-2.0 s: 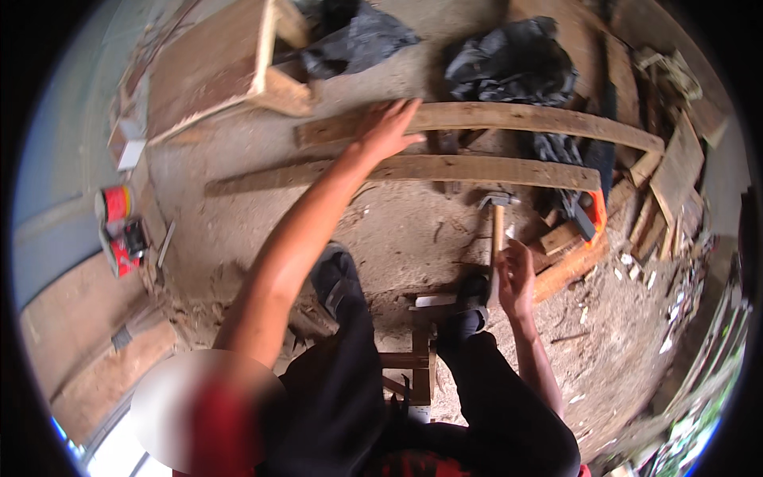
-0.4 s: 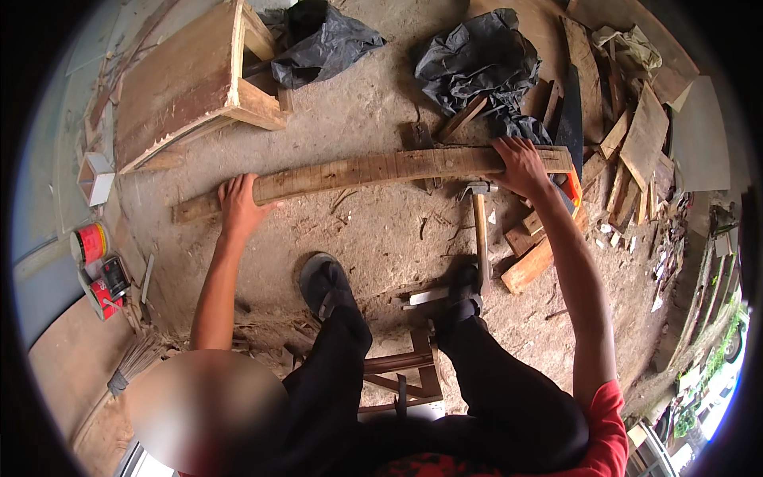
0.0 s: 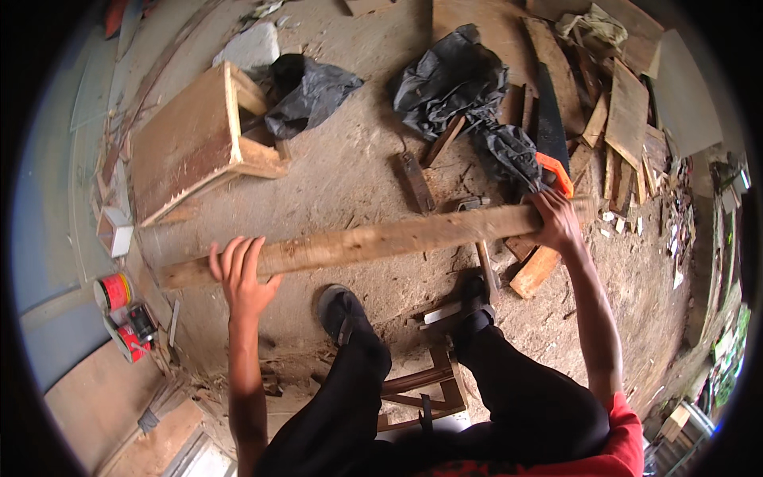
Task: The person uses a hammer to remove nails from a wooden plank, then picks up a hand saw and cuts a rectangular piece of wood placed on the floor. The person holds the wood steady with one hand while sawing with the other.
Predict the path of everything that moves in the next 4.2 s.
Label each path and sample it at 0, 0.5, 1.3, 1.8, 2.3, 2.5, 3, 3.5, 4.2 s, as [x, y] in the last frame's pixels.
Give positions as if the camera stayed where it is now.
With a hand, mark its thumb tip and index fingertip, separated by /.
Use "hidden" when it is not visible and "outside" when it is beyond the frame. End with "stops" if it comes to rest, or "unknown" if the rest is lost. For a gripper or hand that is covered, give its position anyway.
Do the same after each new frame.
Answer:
long wide wooden plank: [376, 241] [529, 109] [603, 167] [599, 126] [555, 53] [477, 57] [434, 35] [409, 4] [409, 4]
long narrow wooden plank: [376, 252] [521, 114] [599, 185] [597, 127] stops
left hand: [280, 268]/[256, 239] [385, 217]/[376, 179] [417, 250]/[435, 223] [354, 189]/[363, 159] [238, 206]/[232, 182] [222, 221]/[217, 204] [213, 256]/[209, 239] [163, 200]/[149, 180] [151, 213]/[155, 222]
right hand: [524, 229]/[529, 199] [555, 251]/[568, 250] [572, 233]/[580, 239] [594, 218]/[594, 232] [560, 198]/[576, 186] [527, 180]/[546, 157] [509, 111]/[523, 103] [355, 127]/[375, 116] [241, 156]/[254, 125]

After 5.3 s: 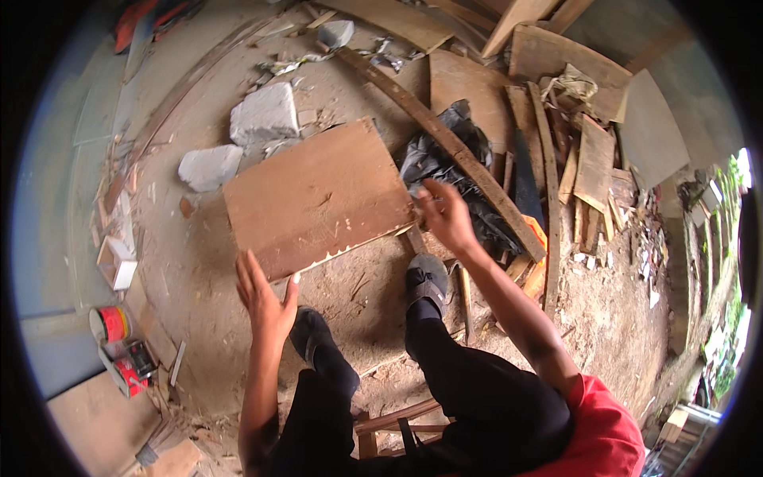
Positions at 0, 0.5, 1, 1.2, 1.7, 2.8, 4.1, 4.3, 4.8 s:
long wide wooden plank: [459, 149] [459, 149] [459, 149] [459, 149] [459, 149] [508, 157] [378, 193] [388, 187] [390, 189]
long narrow wooden plank: [551, 197] [551, 197] [551, 197] [551, 197] [551, 197] [551, 197] [551, 197] [551, 197] [555, 175]
small dark wood block: [415, 240] [415, 240] [415, 240] [415, 240] [428, 236] [463, 229] stops
left hand: [293, 277]/[246, 253] [225, 258]/[226, 237] [272, 239]/[265, 216] [283, 236]/[275, 212] [288, 236]/[273, 213] [291, 237]/[273, 213] [315, 226]/[302, 192] [334, 235]/[324, 198] [335, 235]/[323, 200]
right hand: [416, 195]/[423, 184] [295, 281]/[301, 243] [317, 296]/[320, 261] [414, 215]/[418, 221] [424, 251]/[437, 236] [496, 197]/[514, 183] [466, 234]/[471, 236] [486, 260]/[494, 254] [541, 237]/[547, 256]

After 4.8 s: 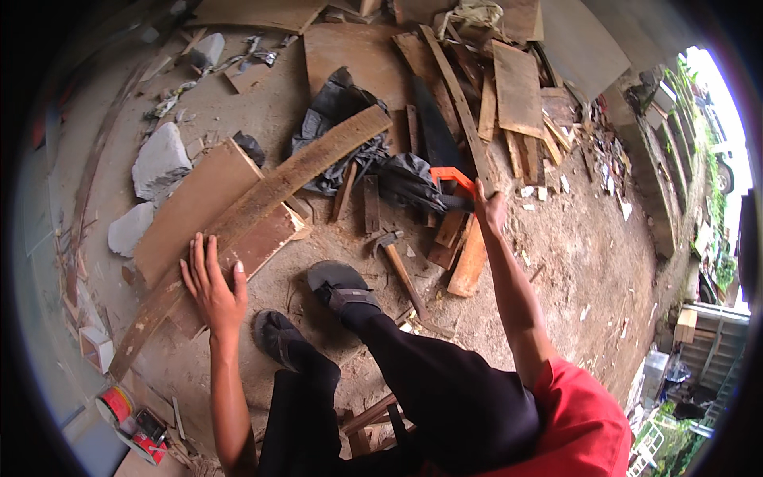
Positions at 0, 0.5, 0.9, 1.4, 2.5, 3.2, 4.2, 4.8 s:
long narrow wooden plank: [465, 113] [441, 73] [398, 87] [412, 91] stops
short light wooden slat: [451, 227] [451, 227] [451, 227] [451, 227] [430, 219] [463, 167] [446, 144] [444, 162]
left hand: [236, 264]/[211, 236] [235, 265]/[211, 236] [233, 262]/[212, 235] [265, 253]/[247, 223] [277, 252]/[254, 224] unknown
right hand: [476, 183]/[491, 200] [467, 184]/[486, 189] [444, 151]/[461, 152] [440, 227]/[473, 220] [411, 229]/[407, 229] [467, 197]/[462, 200] [455, 191]/[464, 187] [387, 221]/[389, 203]

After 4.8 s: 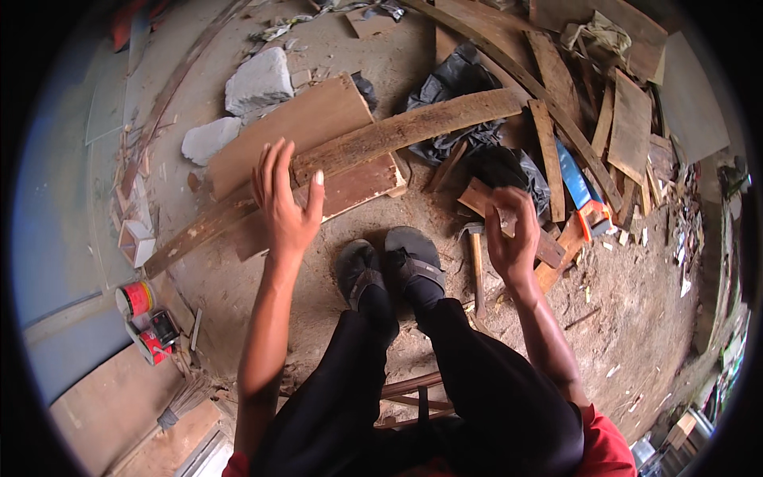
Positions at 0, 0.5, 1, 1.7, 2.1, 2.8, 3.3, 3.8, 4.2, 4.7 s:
long wide wooden plank: [334, 157] [326, 166] [345, 159] [362, 160] [363, 153] [364, 127] [364, 127] [364, 127] [364, 127] [356, 124]
hand saw with orange handle: [577, 188] [577, 188] [577, 188] [577, 188] [577, 188] [577, 188] [565, 187] [586, 242] [734, 303] [510, 317]
left hand: [327, 178]/[301, 145] [307, 192]/[273, 151] [307, 201]/[284, 168] [316, 198]/[296, 170] [332, 198]/[311, 169] [351, 240]/[347, 221] [333, 237]/[326, 213] [315, 272]/[309, 252] [270, 293]/[282, 272] [310, 221]/[302, 189]
right hand: [488, 208]/[497, 191] [422, 150]/[416, 107] [501, 133]/[493, 95] [383, 169]/[379, 131] [441, 194]/[448, 184] [548, 220]/[559, 213] [554, 216]/[578, 205] [605, 228]/[610, 217] unknown

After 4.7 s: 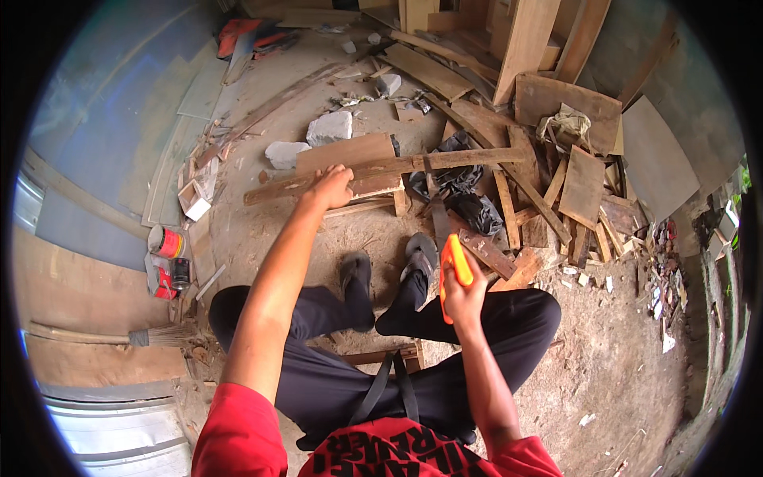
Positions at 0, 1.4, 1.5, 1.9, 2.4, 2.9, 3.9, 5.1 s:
long wide wooden plank: [384, 169] [386, 198] [387, 200] [390, 202] [394, 199] [392, 199] [394, 211] [392, 210]
hand saw with orange handle: [444, 233] [427, 187] [425, 199] [417, 212] [426, 212] [424, 220] [423, 194] [427, 233]
left hand: [348, 193]/[348, 178] [402, 189]/[392, 169] [400, 191]/[391, 171] [405, 191]/[391, 175] [412, 187]/[400, 169] [405, 172]/[398, 172] [399, 171]/[394, 175] [399, 171]/[393, 176]
right hand: [449, 263]/[456, 244] [430, 216]/[439, 202] [429, 231]/[438, 215] [420, 249]/[429, 233] [430, 254]/[439, 236] [428, 260]/[433, 267] [428, 236]/[431, 241] [431, 282]/[433, 286]

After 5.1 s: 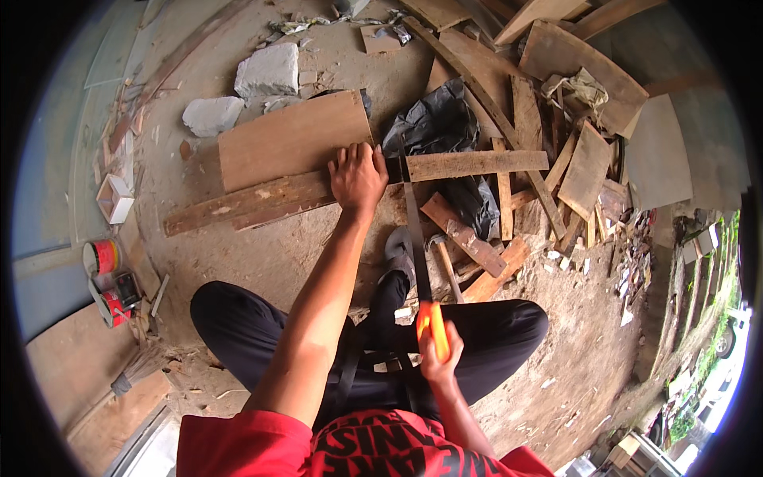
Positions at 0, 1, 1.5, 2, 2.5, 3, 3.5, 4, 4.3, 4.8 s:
hand saw with orange handle: [421, 262] [420, 258] [419, 252] [418, 249] [419, 238] [418, 174] [410, 204] [413, 212] [417, 207] [417, 202]
left hand: [376, 151]/[367, 157] [374, 150]/[365, 157] [375, 148]/[366, 155] [376, 148]/[366, 156] [376, 151]/[368, 159] [389, 182]/[374, 151] [386, 187]/[372, 165] [381, 164]/[373, 160] stops
right hand: [424, 324]/[426, 326] [424, 330]/[424, 332] [426, 317]/[426, 317] [427, 311]/[427, 314] [427, 299]/[427, 302] [424, 226]/[423, 232] [402, 243]/[411, 240] [420, 276]/[419, 285] [427, 276]/[423, 267] [427, 272]/[423, 274]

